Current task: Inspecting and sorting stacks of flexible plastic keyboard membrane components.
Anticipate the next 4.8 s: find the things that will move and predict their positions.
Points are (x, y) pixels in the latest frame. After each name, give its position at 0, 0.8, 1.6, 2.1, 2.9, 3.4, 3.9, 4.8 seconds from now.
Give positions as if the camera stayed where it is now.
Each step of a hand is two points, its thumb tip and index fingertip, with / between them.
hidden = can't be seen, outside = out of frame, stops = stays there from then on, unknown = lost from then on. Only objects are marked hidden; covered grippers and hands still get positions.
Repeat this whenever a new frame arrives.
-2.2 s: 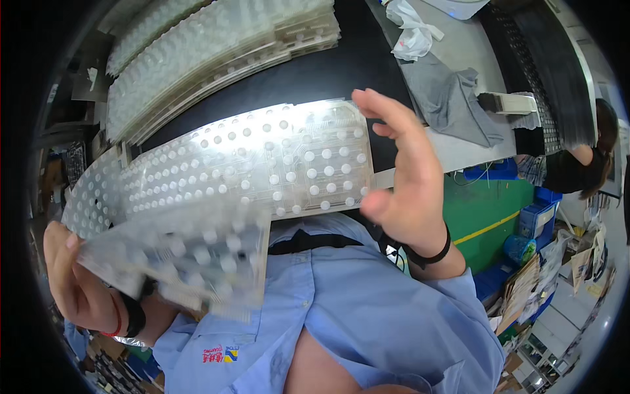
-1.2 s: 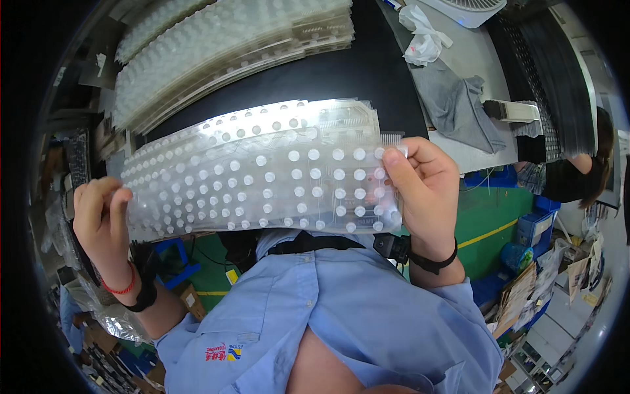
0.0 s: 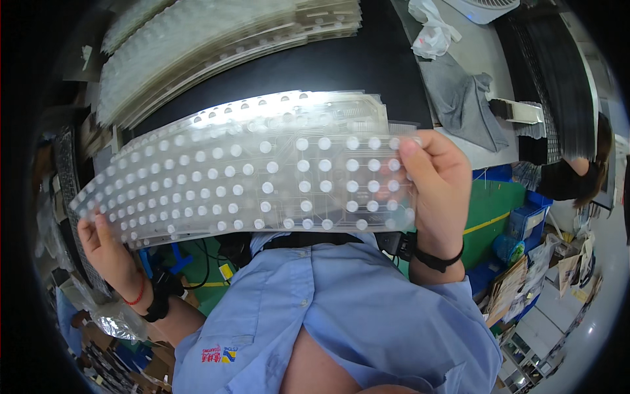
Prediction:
clear keyboard membrane with white dots: (246, 187) (237, 188) (270, 203) (424, 83) (447, 64) stops
clear keyboard membrane with white dots: hidden hidden (237, 136) (237, 136) (246, 169) (205, 269) (245, 172) (251, 172)
left hand: (100, 217)/(98, 204) (123, 224)/(119, 209) (93, 269)/(78, 217) (213, 243)/(186, 188) (214, 227)/(218, 208) (90, 281)/(74, 241) (218, 195)/(218, 134) (223, 191)/(218, 133)
right hand: (403, 141)/(393, 146) (339, 161)/(368, 104) (455, 181)/(469, 169) (503, 178)/(509, 170) (461, 202)/(502, 147) (386, 216)/(391, 205) (387, 141)/(378, 152) (378, 145)/(378, 156)

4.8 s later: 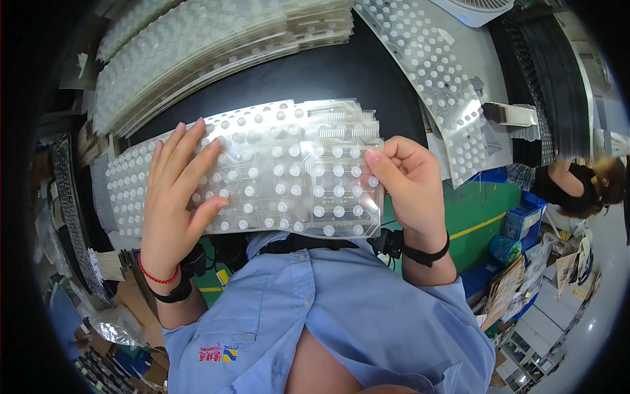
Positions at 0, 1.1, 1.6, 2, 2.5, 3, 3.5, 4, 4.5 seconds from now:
clear keyboard membrane with white dots: (246, 182) (434, 74) (442, 82) (442, 82) (442, 82) (442, 82) (442, 82) hidden hidden
clear keyboard membrane with white dots: (238, 170) (238, 170) (246, 188) (249, 186) (248, 181) (244, 180) (271, 140) (439, 75) (444, 82)
left hand: (219, 201)/(213, 144) (260, 239)/(259, 189) (257, 243)/(258, 209) (255, 239)/(256, 202) unknown
right hand: (370, 153)/(370, 164) (492, 167)/(495, 159) (390, 168)/(384, 166) (379, 159)/(376, 170) (370, 160)/(368, 167) (372, 164)/(370, 172) (460, 155)/(454, 142) (504, 160)/(504, 151) (371, 177)/(366, 154)

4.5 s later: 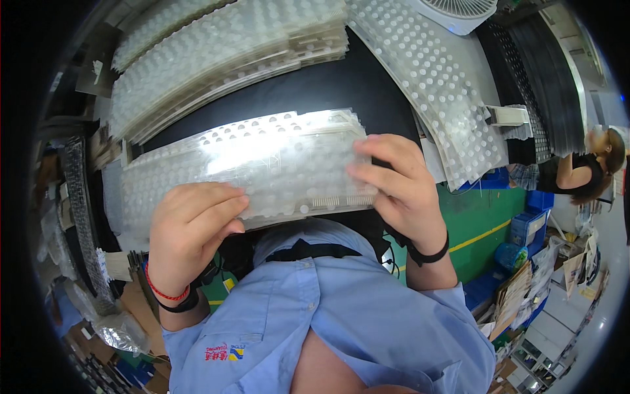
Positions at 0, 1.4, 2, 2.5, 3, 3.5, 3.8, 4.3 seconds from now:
left hand: (245, 234)/(239, 204) (248, 211)/(239, 160) (244, 205)/(240, 160) (243, 205)/(240, 159) (241, 205)/(239, 161) (236, 206)/(238, 170) (233, 207)/(236, 173) (232, 210)/(236, 175)
right hand: (369, 178)/(363, 156) (371, 159)/(368, 172) (377, 159)/(380, 176) (377, 138)/(373, 165) (378, 147)/(375, 158) (384, 150)/(378, 153) (371, 146)/(363, 159) (365, 153)/(361, 161)

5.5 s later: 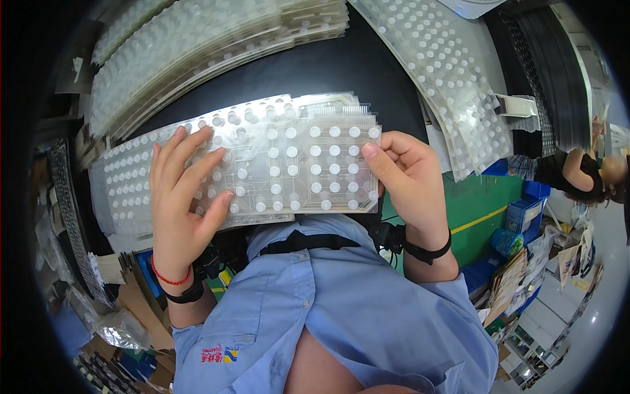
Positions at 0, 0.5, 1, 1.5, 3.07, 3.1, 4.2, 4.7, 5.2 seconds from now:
clear keyboard membrane with white dots: (238, 169) (237, 170) (190, 174) (145, 196) (153, 193) (154, 193) (150, 190) (150, 189) (156, 195)
clear keyboard membrane with white dots: hidden hidden (210, 160) (178, 170) (184, 175) (184, 175) (178, 173) (179, 173) (186, 173)
left hand: (215, 195)/(217, 154) (216, 195)/(217, 157) (232, 319)/(241, 300) (143, 210)/(149, 171) (154, 220)/(146, 180) (154, 221)/(145, 180) (144, 222)/(148, 184) (146, 220)/(150, 181) (147, 218)/(151, 179)
right hand: (366, 148)/(362, 158) (366, 149)/(359, 152) (310, 159)/(298, 110) (231, 162)/(222, 116) (237, 112)/(250, 143) (237, 114)/(249, 144) (254, 112)/(263, 130) (240, 130)/(238, 137) (239, 143)/(239, 149)

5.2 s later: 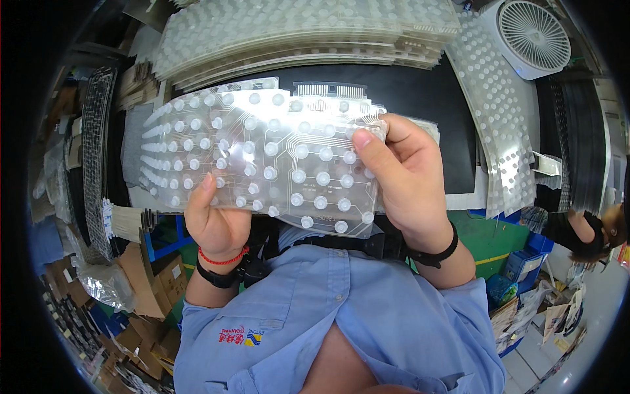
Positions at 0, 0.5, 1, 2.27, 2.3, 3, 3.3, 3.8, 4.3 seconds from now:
clear keyboard membrane with white dots: (246, 158) (245, 159) (250, 149) (508, 122) stops
clear keyboard membrane with white dots: (244, 148) (244, 149) (239, 154) (233, 145) (233, 146) (288, 129) (285, 31) (303, 9) (303, 9)
clear keyboard membrane with white dots: hidden hidden hidden (362, 163) (362, 163) (362, 163) (362, 163) (362, 163) (292, 163)
left hand: (203, 179)/(218, 142) (202, 184)/(217, 143) (202, 209)/(209, 155) (208, 187)/(197, 135) (208, 188)/(198, 135) (137, 168)/(141, 132) (107, 154)/(111, 114) (263, 216)/(275, 175) (246, 201)/(258, 181)
right hand: (360, 138)/(353, 143) (357, 140)/(354, 146) (368, 169)/(345, 137) (517, 191)/(531, 172) (490, 182)/(503, 151) (463, 159)/(483, 117) (495, 47)/(495, 21) outside (397, 253)/(403, 178)

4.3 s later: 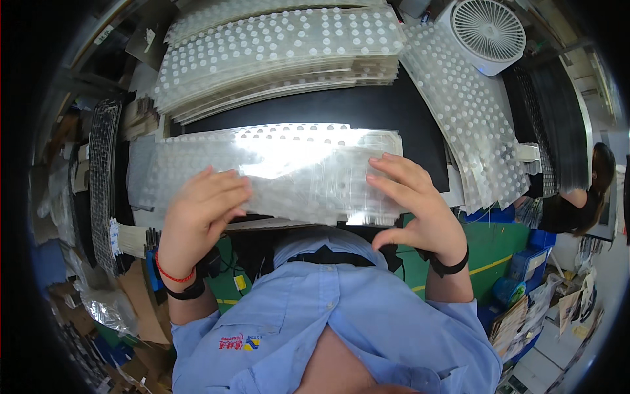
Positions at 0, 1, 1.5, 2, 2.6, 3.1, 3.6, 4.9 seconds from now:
clear keyboard membrane with white dots: (276, 179) (281, 177) (285, 181) (288, 182) (287, 180) (284, 184) (284, 185) (476, 109)
left hand: (238, 214)/(247, 195) (296, 222)/(299, 175) (292, 221)/(298, 176) (289, 218)/(296, 176) (286, 217)/(295, 177) unknown
right hand: (376, 251)/(369, 181) (390, 166)/(387, 170) (389, 174)/(402, 143) (387, 177)/(404, 142) (376, 183)/(398, 151) (401, 153)/(403, 137) (401, 161)/(411, 131) (524, 191)/(548, 185)

